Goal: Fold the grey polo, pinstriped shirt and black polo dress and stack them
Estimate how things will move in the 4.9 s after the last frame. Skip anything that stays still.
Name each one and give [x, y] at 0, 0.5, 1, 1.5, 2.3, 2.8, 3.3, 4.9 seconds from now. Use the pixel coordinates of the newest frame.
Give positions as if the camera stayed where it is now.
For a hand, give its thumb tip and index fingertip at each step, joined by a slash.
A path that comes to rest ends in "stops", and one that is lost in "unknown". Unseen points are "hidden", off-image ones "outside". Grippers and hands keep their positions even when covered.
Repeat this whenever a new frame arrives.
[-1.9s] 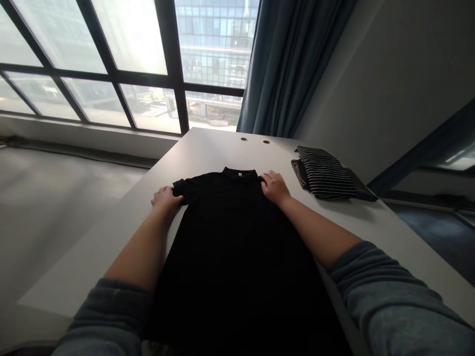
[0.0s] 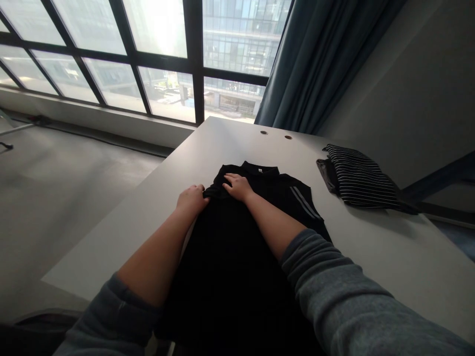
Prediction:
black polo dress: [243, 257] [241, 256] [233, 249] [234, 253] [240, 252] [239, 250] stops
left hand: [209, 196]/[204, 191] [205, 193]/[204, 192] [203, 191]/[206, 190] [206, 195]/[210, 197] [214, 196]/[214, 190] [224, 202]/[224, 191] [220, 200]/[221, 196] [224, 206]/[224, 193]
right hand: [224, 184]/[222, 177] [224, 177]/[220, 174] [219, 164]/[223, 166] [222, 168]/[217, 167] [230, 173]/[229, 171] [222, 168]/[221, 163] [221, 168]/[217, 166] [223, 164]/[225, 165]

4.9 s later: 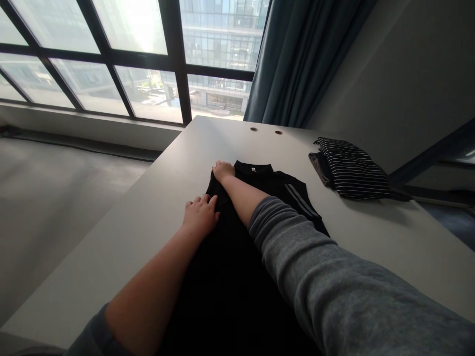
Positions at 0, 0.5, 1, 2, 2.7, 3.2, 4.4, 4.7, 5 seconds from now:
left hand: [218, 213]/[217, 199] [207, 197]/[201, 194] [213, 204]/[208, 204] [221, 224]/[211, 219] [193, 200]/[195, 199] [199, 204]/[195, 195] [191, 204]/[199, 202] [202, 208]/[201, 200] [192, 204]/[196, 193]
right hand: [214, 167]/[216, 167] [207, 171]/[205, 171] [209, 178]/[209, 175] [200, 184]/[199, 174] [207, 178]/[207, 179] [206, 177]/[205, 176] [204, 173]/[201, 173] [203, 176]/[199, 174] [204, 179]/[201, 178]

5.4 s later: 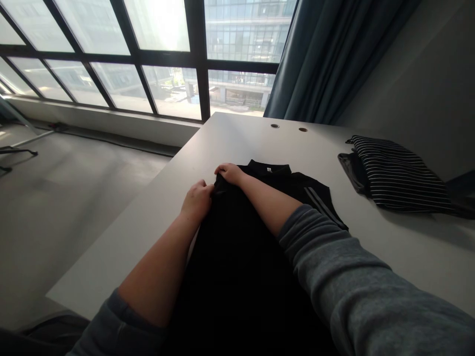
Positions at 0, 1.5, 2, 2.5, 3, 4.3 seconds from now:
black polo dress: [249, 255] [250, 253] [249, 256] [265, 266] [274, 268] [246, 287]
left hand: [207, 195]/[213, 195] [212, 199]/[213, 196] [229, 203]/[225, 189] [229, 203]/[226, 188] [203, 270]/[202, 242] outside
right hand: [221, 172]/[215, 174] [220, 172]/[221, 171] [223, 165]/[224, 172] [319, 244]/[304, 235] [337, 296]/[321, 267] [222, 182]/[210, 183]

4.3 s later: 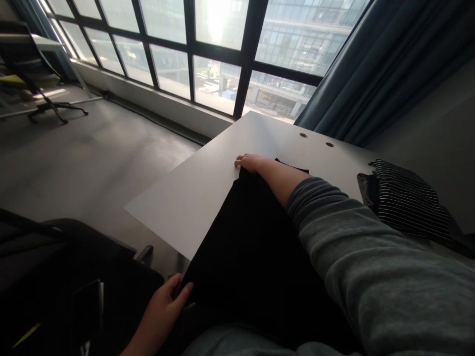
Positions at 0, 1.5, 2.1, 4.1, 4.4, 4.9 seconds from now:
black polo dress: [252, 249] [297, 265] [291, 253] [274, 237] [288, 241] [279, 241]
left hand: [195, 281]/[191, 290] [244, 344]/[251, 355] [261, 304]/[270, 294] unknown
right hand: [246, 171]/[236, 169] [292, 168]/[288, 170] [284, 178]/[282, 172] [324, 194]/[328, 181] [319, 183]/[323, 170] [296, 175]/[300, 165]

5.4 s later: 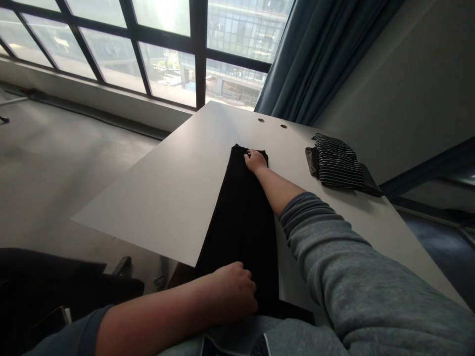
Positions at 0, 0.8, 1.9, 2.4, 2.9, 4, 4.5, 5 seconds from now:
black polo dress: [241, 213] [240, 213] [240, 211] [239, 215] [244, 211] [242, 197] stops
left hand: [247, 307]/[241, 308] [274, 311]/[287, 294] [193, 267]/[213, 256] [192, 270]/[214, 270] [200, 264]/[213, 259] [223, 205]/[223, 200] [229, 200]/[232, 194] [239, 199]/[243, 196]
right hand: [245, 155]/[247, 152] [236, 158]/[238, 152] [280, 310]/[263, 277] [282, 298]/[264, 286] [289, 283]/[278, 278] [271, 217]/[270, 216] [268, 212]/[270, 208] [268, 206]/[267, 203]

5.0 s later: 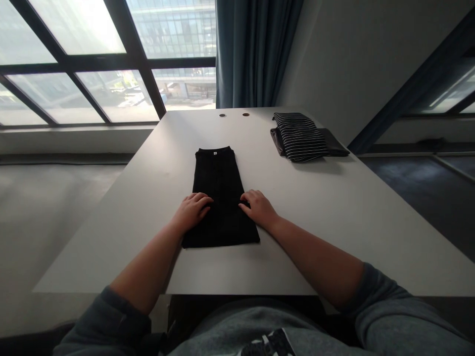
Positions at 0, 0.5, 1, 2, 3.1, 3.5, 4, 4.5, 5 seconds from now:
black polo dress: [219, 199] [221, 200] [220, 207] [220, 203] [220, 216] [221, 215] [221, 215] [220, 213] [220, 211]
left hand: [210, 208]/[215, 203] [218, 237]/[223, 215] [193, 165]/[190, 160] [203, 153]/[202, 145] [191, 187]/[201, 187] [212, 182]/[213, 168] [205, 186]/[196, 167] [204, 186]/[188, 158] [203, 189]/[189, 160]
right hand: [241, 204]/[240, 201] [237, 228]/[228, 209] [239, 165]/[241, 163] [228, 145]/[231, 138] [242, 182]/[233, 185] [226, 181]/[223, 168] [228, 187]/[237, 169] [230, 189]/[234, 168] [231, 188]/[232, 158]

